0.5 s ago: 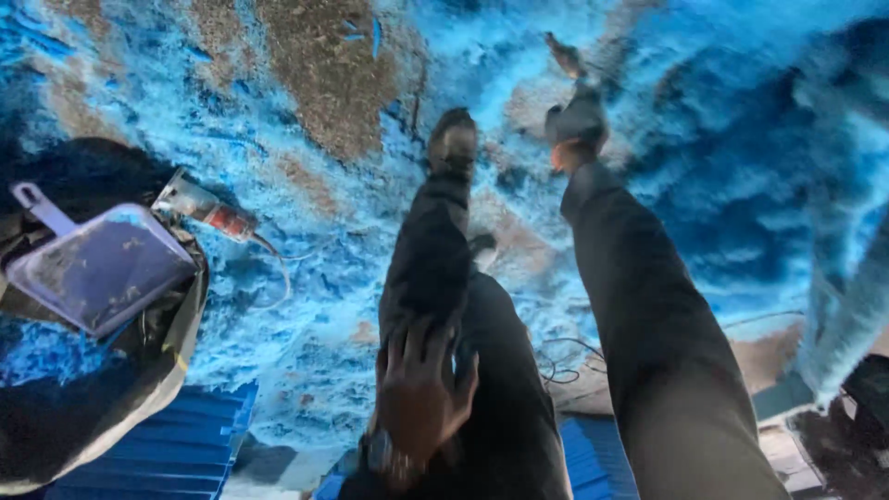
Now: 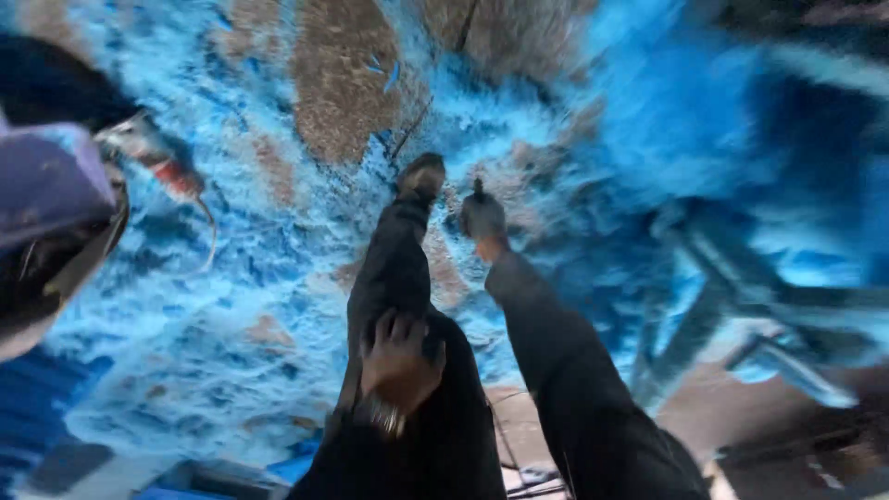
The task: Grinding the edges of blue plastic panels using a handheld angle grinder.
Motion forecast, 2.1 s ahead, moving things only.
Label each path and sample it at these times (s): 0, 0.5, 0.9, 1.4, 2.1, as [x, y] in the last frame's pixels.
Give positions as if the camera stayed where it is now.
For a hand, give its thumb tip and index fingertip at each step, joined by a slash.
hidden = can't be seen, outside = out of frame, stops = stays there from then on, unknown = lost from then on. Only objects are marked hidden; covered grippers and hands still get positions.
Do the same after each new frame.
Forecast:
short dark metal pin: [478, 190] [497, 386] [441, 384] hidden hidden
left hand: [442, 337]/[423, 313] [391, 308]/[389, 301] [359, 409]/[369, 402] [337, 440]/[349, 429] [263, 466]/[269, 457]
right hand: [463, 191]/[463, 199] [481, 414]/[472, 366] [401, 394]/[429, 359] [240, 288]/[248, 262] [31, 429]/[30, 428]

